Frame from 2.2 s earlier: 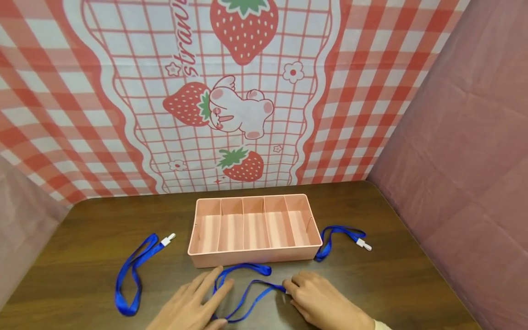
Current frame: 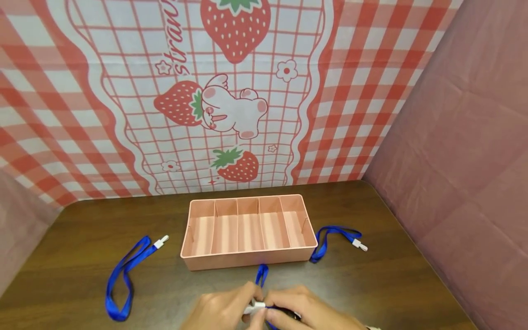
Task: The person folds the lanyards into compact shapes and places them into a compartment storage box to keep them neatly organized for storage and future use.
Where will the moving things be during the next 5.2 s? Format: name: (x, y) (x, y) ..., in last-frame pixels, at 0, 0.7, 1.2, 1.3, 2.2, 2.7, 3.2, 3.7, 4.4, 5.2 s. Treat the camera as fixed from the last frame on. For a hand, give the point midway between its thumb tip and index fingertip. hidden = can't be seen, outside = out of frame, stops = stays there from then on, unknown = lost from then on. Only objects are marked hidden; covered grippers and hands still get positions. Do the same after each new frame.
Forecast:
blue lanyard with white clip: (261, 293) (260, 298) (256, 293) (255, 294) (250, 299) (255, 294) (256, 284) (256, 282) (253, 298) (240, 304)
left hand: (269, 301) (260, 301) (248, 285) (245, 285) (228, 288) (217, 285) (203, 278) (196, 273) (192, 301) (170, 305)
right hand: (272, 317) (276, 311) (281, 307) (283, 307) (289, 304) (298, 297) (307, 288) (310, 285) (313, 294) (316, 301)

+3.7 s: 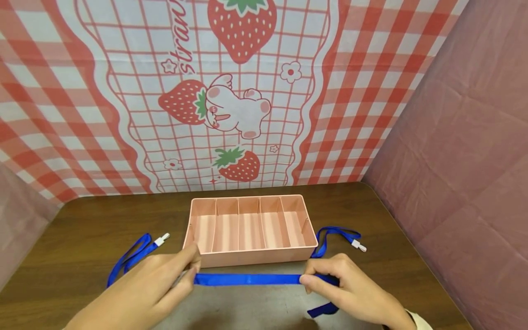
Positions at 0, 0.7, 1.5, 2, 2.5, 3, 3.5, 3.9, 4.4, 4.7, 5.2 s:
blue lanyard with white clip: (260, 280) (256, 296) (243, 301) (242, 300) (238, 293) (237, 292) (232, 287) (222, 297) stops
left hand: (200, 271) (195, 299) (172, 303) (158, 304) (148, 298) (139, 296) (134, 293) (111, 304) (107, 324) unknown
right hand: (312, 284) (315, 293) (317, 300) (329, 294) (338, 287) (337, 286) (345, 279) (345, 272) (343, 267) (338, 269) (338, 271)

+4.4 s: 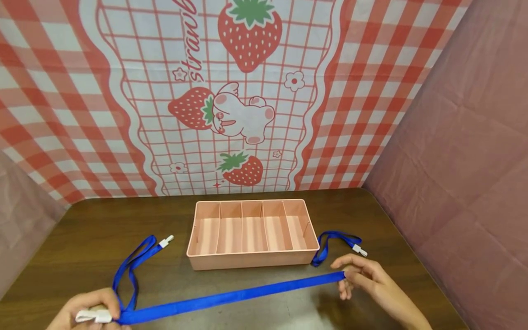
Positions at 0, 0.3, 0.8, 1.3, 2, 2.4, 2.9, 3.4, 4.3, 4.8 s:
blue lanyard with white clip: (227, 298) (224, 299) (226, 298) (226, 296) (235, 313) (242, 320) (254, 317) (259, 307) (256, 291) (258, 285)
right hand: (344, 269) (339, 271) (339, 273) (340, 270) (333, 272) (325, 275) (313, 276) (292, 267) (273, 269) (269, 268)

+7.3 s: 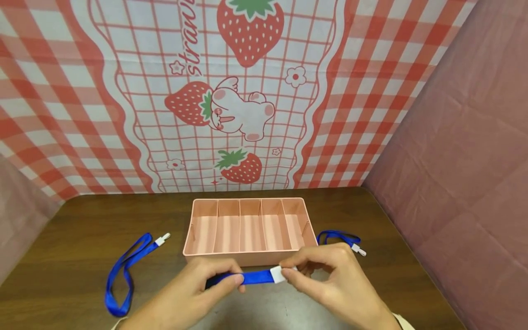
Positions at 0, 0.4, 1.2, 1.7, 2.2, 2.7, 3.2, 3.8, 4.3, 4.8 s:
blue lanyard with white clip: (250, 278) (252, 274) (256, 269) (261, 265) (266, 262) (268, 258) (265, 256) (259, 271) (255, 285) (258, 279)
left hand: (248, 283) (243, 282) (235, 279) (233, 278) (229, 276) (217, 273) (222, 261) (215, 299) (219, 309) (235, 293)
right hand: (287, 271) (298, 266) (313, 255) (320, 248) (326, 244) (327, 240) (324, 241) (312, 246) (301, 252) (298, 259)

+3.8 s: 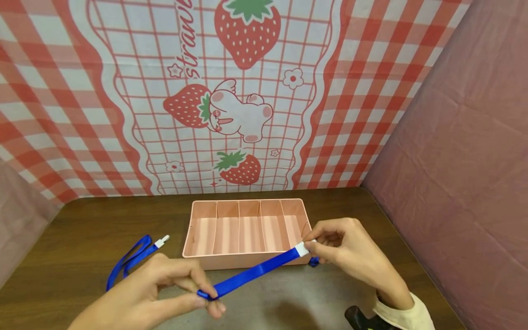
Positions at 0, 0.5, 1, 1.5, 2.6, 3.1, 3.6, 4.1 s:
blue lanyard with white clip: (257, 271) (254, 285) (257, 280) (251, 277) (242, 289) (245, 285) (249, 278) (252, 277)
left hand: (214, 300) (218, 309) (234, 293) (248, 277) (243, 285) (250, 280) (241, 282) (240, 265)
right hand: (310, 246) (299, 253) (296, 259) (278, 267) (251, 283) (265, 277) (279, 268) (281, 268)

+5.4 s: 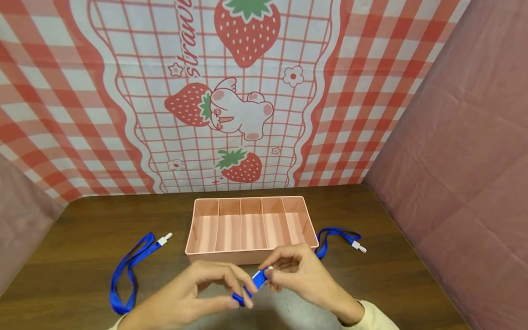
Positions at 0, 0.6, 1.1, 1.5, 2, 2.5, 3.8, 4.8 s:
blue lanyard with white clip: (254, 284) (247, 277) (245, 276) (248, 288) (247, 286) (292, 241) (295, 240) (297, 238)
left hand: (245, 299) (258, 271) (259, 264) (253, 283) (242, 278) (226, 251) (232, 268) (233, 270)
right hand: (267, 272) (262, 271) (261, 274) (262, 283) (267, 281) (305, 244) (304, 236) (355, 232)

